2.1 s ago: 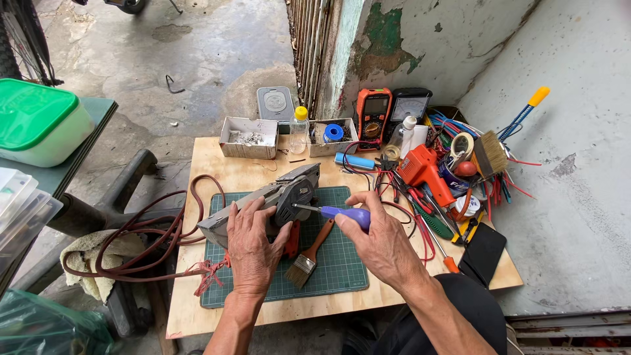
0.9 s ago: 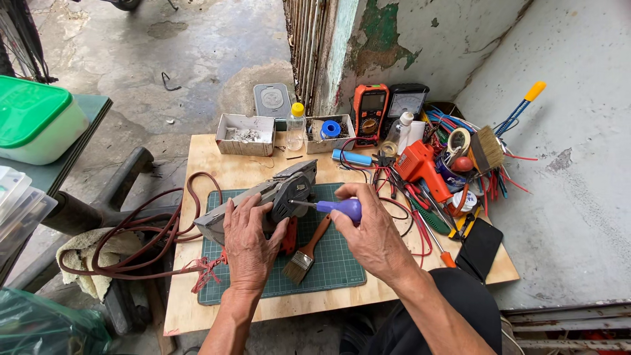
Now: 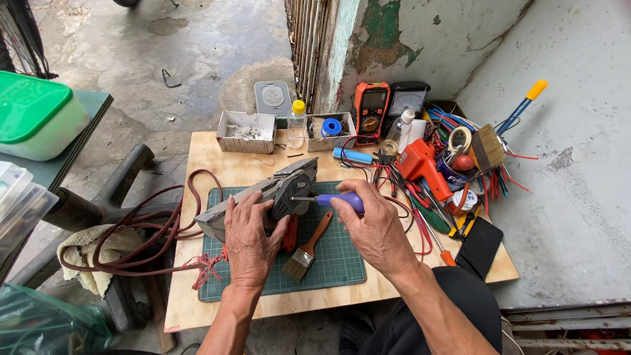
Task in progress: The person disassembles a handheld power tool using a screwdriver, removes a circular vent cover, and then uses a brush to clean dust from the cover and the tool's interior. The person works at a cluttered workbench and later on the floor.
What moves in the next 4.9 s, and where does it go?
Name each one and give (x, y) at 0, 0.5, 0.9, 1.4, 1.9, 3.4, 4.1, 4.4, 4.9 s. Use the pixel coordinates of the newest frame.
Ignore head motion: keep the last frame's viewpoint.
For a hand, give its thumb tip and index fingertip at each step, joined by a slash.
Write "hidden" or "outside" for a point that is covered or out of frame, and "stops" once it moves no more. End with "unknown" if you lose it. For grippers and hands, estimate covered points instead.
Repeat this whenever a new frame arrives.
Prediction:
purple-handled screwdriver: (330, 201) (330, 202) (329, 202) (332, 198) (342, 197) (328, 200) (326, 195) (329, 196) (329, 215)
left hand: (286, 215)/(271, 204) (287, 215)/(271, 203) (287, 215)/(271, 204) (287, 216)/(271, 201) (296, 212)/(289, 176) (284, 216)/(257, 187) stops
right hand: (335, 199)/(339, 188) (330, 202)/(346, 197) (330, 210)/(339, 197) (331, 201)/(345, 197) (333, 203)/(345, 198) (324, 211)/(328, 208) (328, 202)/(320, 208) (328, 202)/(319, 206) (332, 221)/(328, 213)

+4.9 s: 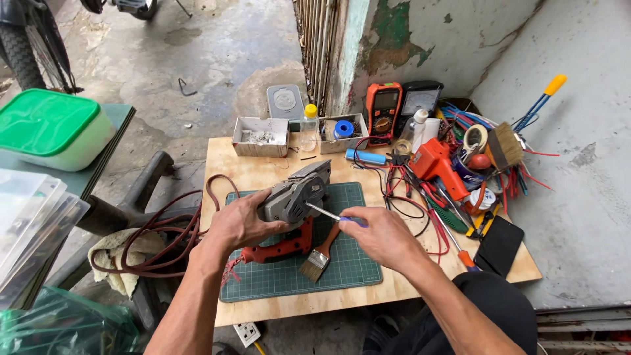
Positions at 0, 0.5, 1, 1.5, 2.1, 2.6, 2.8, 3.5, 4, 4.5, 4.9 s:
grey and red electric planer: (285, 209) (286, 208) (278, 212) (278, 212) (280, 212) (281, 214) (290, 219) (292, 222) (275, 220) (272, 218) (277, 224)
purple-handled screwdriver: (342, 219) (374, 225) (383, 225) stops
small paintbrush with orange-brown handle: (322, 252) (322, 252) (324, 252) (351, 226) (350, 151) (319, 146) (336, 144) (360, 175) (339, 155) (323, 153) (329, 162)
left hand: (291, 225)/(270, 191) (282, 220)/(273, 192) (212, 193)/(218, 185) (196, 263)/(188, 253) (222, 253)/(241, 260) (245, 252)/(273, 258) (252, 258)/(268, 261) (230, 210)/(234, 205) (217, 223)/(224, 223) (220, 227)/(244, 259) (250, 195)/(247, 214)
right hand: (345, 224)/(342, 216) (378, 241)/(375, 227) (343, 243)/(329, 228) (369, 237)/(372, 235) (343, 169)/(351, 184) (313, 160)/(330, 166) (329, 167)/(345, 171) (349, 171)/(341, 183) (324, 164)/(311, 163) (319, 172)/(314, 164) (326, 182)/(323, 181)

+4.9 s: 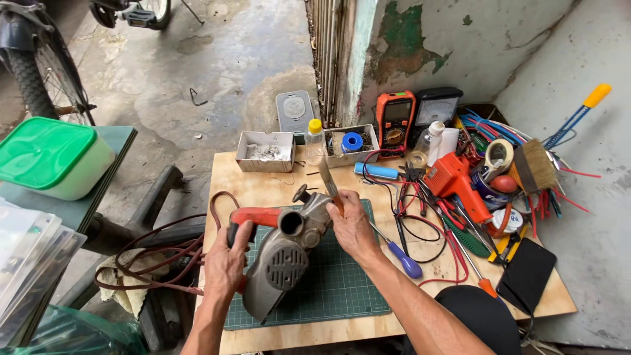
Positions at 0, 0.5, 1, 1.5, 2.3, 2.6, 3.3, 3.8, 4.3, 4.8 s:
grey and red electric planer: (279, 249) (273, 248) (262, 250) (264, 246) (274, 238) (274, 240) (271, 242) stops
small paintbrush with orange-brown handle: (331, 186) (329, 184) (324, 210) (286, 219) (271, 208) (271, 198) (263, 194) (273, 194) (291, 231) (269, 306)
left hand: (247, 225)/(246, 241) (225, 229)/(234, 252) (208, 251)/(225, 270) (221, 256)/(231, 276) (237, 249)/(241, 263) (237, 250)/(235, 254) (233, 253)/(234, 262) (234, 255)/(235, 263) (230, 254)/(233, 262) (227, 253)/(231, 267)
right hand: (330, 205)/(328, 203) (322, 202)/(320, 180) (335, 223)/(334, 193) (285, 209)/(280, 223) (269, 200)/(278, 223) (259, 194)/(267, 206) (254, 182)/(262, 202) (276, 185)/(286, 202) (290, 221)/(295, 233) (269, 293)/(273, 304)

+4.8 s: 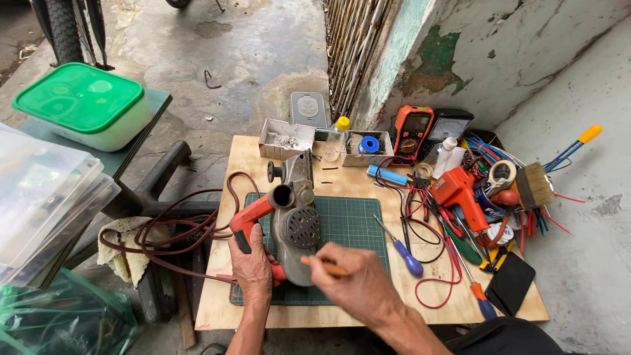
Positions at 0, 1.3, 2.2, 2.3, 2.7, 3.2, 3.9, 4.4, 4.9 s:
grey and red electric planer: (289, 223) (274, 230) (294, 230) (293, 228) (296, 224) (295, 226) (299, 221) stops
purple-handled screwdriver: (401, 248) (397, 247) (358, 200) (357, 197) (360, 218) (353, 240) (352, 218) (352, 210) (344, 219)
small paintbrush with orange-brown handle: (323, 266) (346, 267) stops
left hand: (256, 226)/(254, 241) (241, 244)/(247, 254) (314, 247)/(331, 248) (318, 243)/(339, 249) (330, 234)/(344, 238) (302, 257)/(276, 201) (310, 241)/(286, 207) stops
right hand: (313, 260)/(317, 270) (399, 260)/(404, 253) (353, 211)/(357, 211) (350, 207)/(358, 208) (358, 230)/(359, 215) (357, 246)/(355, 236) (353, 218)/(348, 217) (352, 213)/(352, 214) (362, 226)/(357, 226)

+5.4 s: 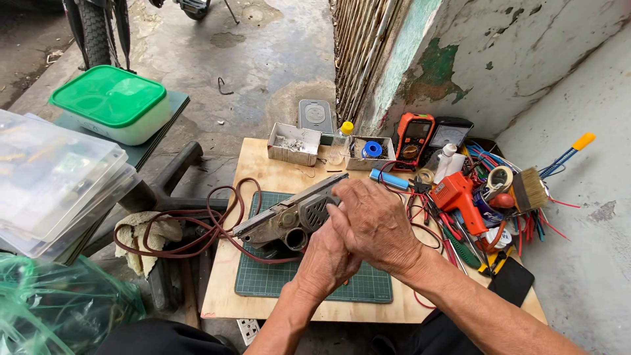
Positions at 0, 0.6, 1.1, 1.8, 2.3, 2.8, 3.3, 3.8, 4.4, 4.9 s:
purple-handled screwdriver: (347, 208) (353, 206) (353, 208) (361, 210) (352, 215) (360, 201) (354, 211) (355, 206) (357, 206) (361, 213)
left hand: (347, 232)/(350, 217) (354, 214)/(349, 192) (339, 210)/(332, 207) (335, 212)/(333, 211) (324, 238)/(308, 198) (335, 206)/(326, 210) (337, 220)/(322, 196) (335, 219)/(332, 198) (340, 212)/(340, 202) (332, 237)/(314, 197)
right hand: (329, 206)/(335, 194) (355, 210)/(362, 203) (347, 206)/(353, 198) (351, 203)/(356, 188) (349, 199)/(360, 187) (342, 196)/(357, 184) (349, 198)/(352, 191) (360, 194)/(351, 185) (355, 201)/(352, 186) (369, 224)/(363, 194)

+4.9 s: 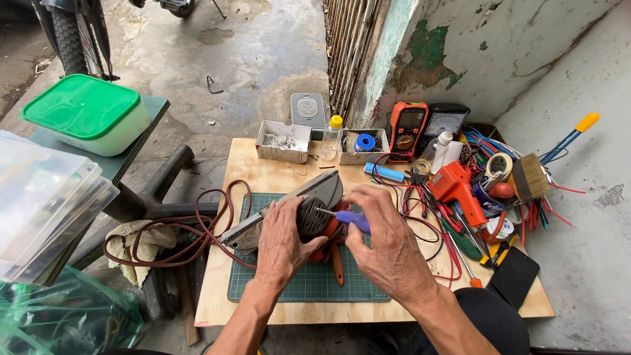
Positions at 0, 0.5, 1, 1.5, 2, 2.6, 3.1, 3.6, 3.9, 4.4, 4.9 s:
purple-handled screwdriver: (346, 217) (353, 226) (342, 237) (322, 233) (321, 239) (318, 248) (327, 233) stops
left hand: (324, 239)/(303, 199) (320, 219)/(313, 196) (312, 237)/(289, 208) (317, 239)/(300, 205) (317, 239)/(319, 246) (313, 234)/(313, 234) (325, 229)/(312, 234) (321, 233)/(322, 219) (320, 229)/(310, 231) (322, 230)/(321, 222) (322, 233)/(306, 223)
right hand: (355, 227)/(347, 197) (359, 232)/(360, 213) (347, 240)/(348, 225) (335, 252)/(327, 254) (321, 250)/(317, 239) (311, 255)/(315, 234) (319, 242)/(336, 219) (326, 243)/(330, 217) (324, 238)/(327, 219) (326, 237)/(328, 213) (321, 238)/(326, 210)

